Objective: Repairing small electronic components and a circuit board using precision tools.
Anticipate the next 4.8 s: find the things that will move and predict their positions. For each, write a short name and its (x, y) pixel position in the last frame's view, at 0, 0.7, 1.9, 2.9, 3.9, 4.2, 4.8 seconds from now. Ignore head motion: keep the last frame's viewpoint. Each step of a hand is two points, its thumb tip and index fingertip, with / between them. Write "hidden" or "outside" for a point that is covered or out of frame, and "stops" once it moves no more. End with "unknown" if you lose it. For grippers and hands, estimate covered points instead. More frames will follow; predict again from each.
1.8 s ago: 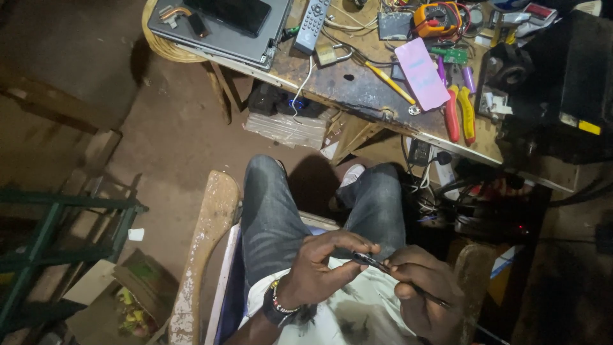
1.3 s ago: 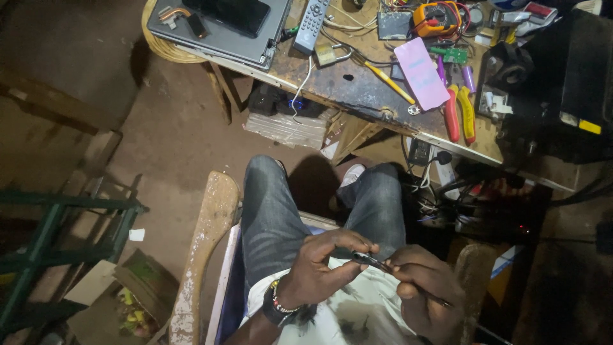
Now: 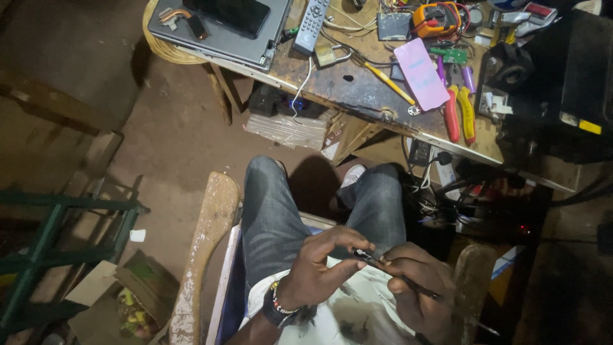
long dark metal tweezers: (410, 282) (414, 286) (416, 287) (414, 286) (419, 294) (417, 296) (404, 300)
left hand: (366, 262)/(367, 248) (369, 265)/(361, 251) (370, 263)/(363, 253) (368, 264)/(364, 253) (350, 255)/(367, 240) (348, 252)/(365, 240) (346, 251)/(365, 244)
right hand: (396, 283)/(385, 267) (402, 292)/(388, 272) (398, 286)/(386, 271) (397, 287)/(383, 271) (387, 289)/(376, 268) (383, 289)/(374, 269) (372, 285)/(363, 264)

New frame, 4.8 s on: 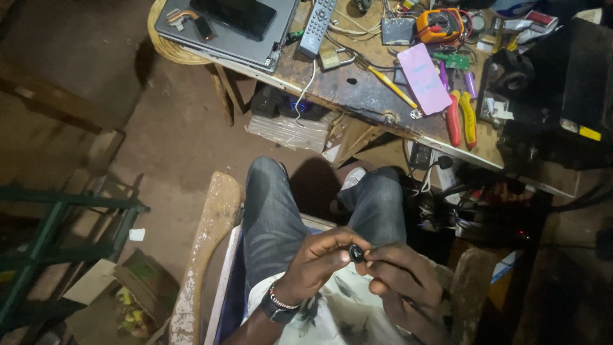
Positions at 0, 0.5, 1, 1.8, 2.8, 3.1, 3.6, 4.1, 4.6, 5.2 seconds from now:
small black electronic component: (355, 253) (352, 254) (352, 255) (353, 254) (355, 257) (357, 258) (356, 260) (326, 255) (318, 262) (322, 257)
long dark metal tweezers: (407, 301) (395, 310) (399, 311) (399, 312) (411, 301) (411, 299) (410, 303) (370, 252) (378, 220) (376, 236)
left hand: (349, 251)/(368, 245) (346, 253)/(365, 248) (346, 256)/(365, 249) (349, 255)/(367, 247) (348, 257)/(366, 249) (351, 263)/(366, 252) (350, 265)/(366, 251) (320, 266)/(334, 241) (315, 272)/(327, 247) (319, 265)/(330, 242)
right hand: (375, 286)/(366, 265) (360, 286)/(357, 269) (364, 287)/(361, 260) (369, 286)/(359, 268) (376, 288)/(367, 270) (380, 294)/(371, 271) (380, 299)/(371, 273) (362, 262)/(349, 246) (365, 214)/(360, 216) (352, 217)/(347, 234)

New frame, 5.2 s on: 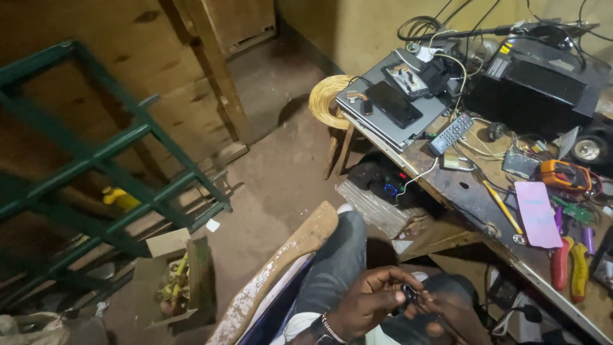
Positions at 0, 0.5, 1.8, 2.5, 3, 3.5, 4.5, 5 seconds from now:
small black electronic component: (409, 293) (428, 284) (437, 287) (416, 274) (406, 191) (413, 165) stops
long dark metal tweezers: (443, 324) (472, 290) (502, 305) (470, 277) (491, 235) (496, 117) (468, 87) (468, 89)
left hand: (406, 296)/(419, 286) (422, 285)/(435, 280) (434, 289)/(444, 284) (413, 270)/(423, 270) (403, 193)/(411, 188) (411, 167)/(417, 162) stops
right hand: (426, 294)/(413, 307) (448, 310)/(443, 295) (462, 317)/(450, 298) (441, 298)/(433, 284) (464, 249)/(465, 243) (505, 142)/(512, 142) (468, 99)/(468, 95) (472, 101)/(472, 99)

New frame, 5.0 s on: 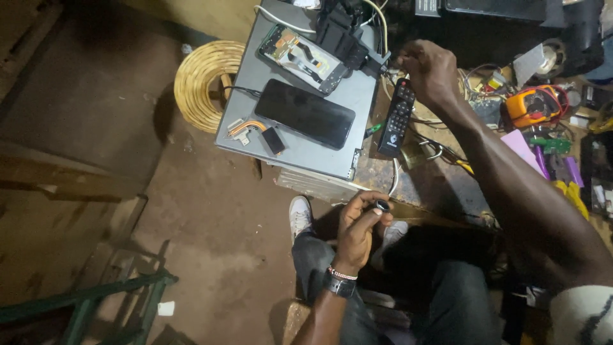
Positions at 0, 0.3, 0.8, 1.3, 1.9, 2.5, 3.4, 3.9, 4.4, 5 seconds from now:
small black electronic component: (381, 206) (383, 207) (381, 205) (381, 206) (382, 208) (381, 208) (364, 197) (317, 196) (311, 193) (336, 193)
long dark metal tweezers: (404, 59) (424, 59) (408, 59) (417, 59) (483, 169) (468, 126) stops
left hand: (381, 208)/(385, 198) (381, 210)/(385, 199) (380, 208)/(384, 198) (380, 209)/(384, 199) (381, 211)/(384, 200) (381, 212)/(385, 198) (361, 200)/(367, 186) (314, 202)/(321, 188) (306, 198)/(314, 192) (331, 195)/(341, 192)
right hand: (404, 59)/(403, 54) (420, 59)/(416, 58) (400, 59)/(400, 55) (410, 62)/(410, 56) (468, 173)/(469, 169) (458, 148)/(460, 131) (458, 179)/(455, 176) (459, 179)/(455, 176) (461, 179)/(460, 174) (466, 182)/(460, 176)

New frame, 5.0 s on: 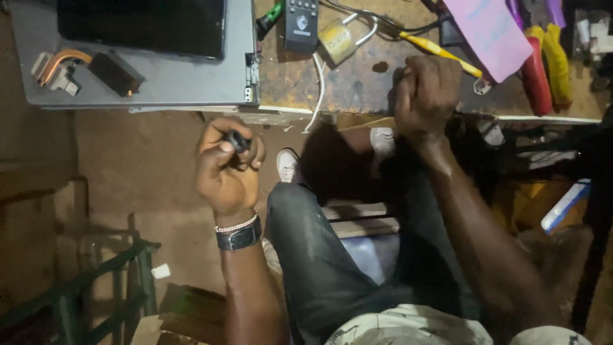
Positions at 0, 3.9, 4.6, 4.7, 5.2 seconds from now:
small black electronic component: (237, 141) (401, 199) (393, 250) (374, 268) (371, 280)
small red piece with thin wire: hidden hidden (423, 222) (414, 233) (418, 271)
left hand: (230, 146)/(245, 137) (403, 200)/(409, 199) (393, 255)/(397, 240) (381, 275)/(383, 257) (366, 289)/(375, 265)
right hand: (416, 72)/(408, 66) (376, 188)/(374, 183) (430, 229)/(426, 216) (420, 234)/(416, 223) (425, 274)/(426, 262)

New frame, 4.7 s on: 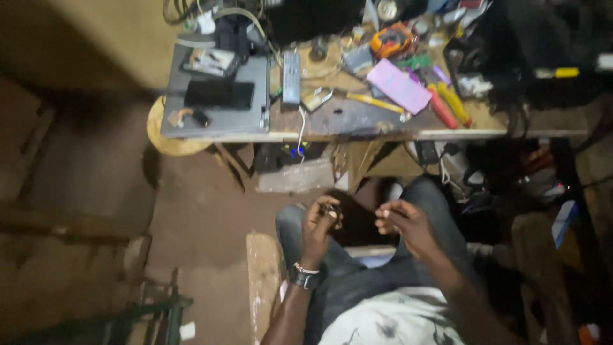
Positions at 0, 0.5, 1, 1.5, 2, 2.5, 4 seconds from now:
small black electronic component: (330, 210) (332, 225) (350, 242) (352, 244) (352, 243) (351, 241) (347, 241)
small red piece with thin wire: (381, 216) (378, 232) (361, 238) (356, 238) (354, 237) (353, 234) (349, 234)
left hand: (335, 213)/(338, 203) (326, 228)/(336, 217) (345, 244)/(349, 235) (348, 250)/(351, 238) (348, 246)/(349, 235) (347, 245)/(348, 235) (343, 245)/(343, 234)
right hand: (385, 213)/(383, 208) (382, 231)/(384, 226) (365, 240)/(368, 236) (359, 245)/(363, 239) (357, 239)/(358, 235) (356, 238)/(356, 231) (351, 238)/(351, 231)

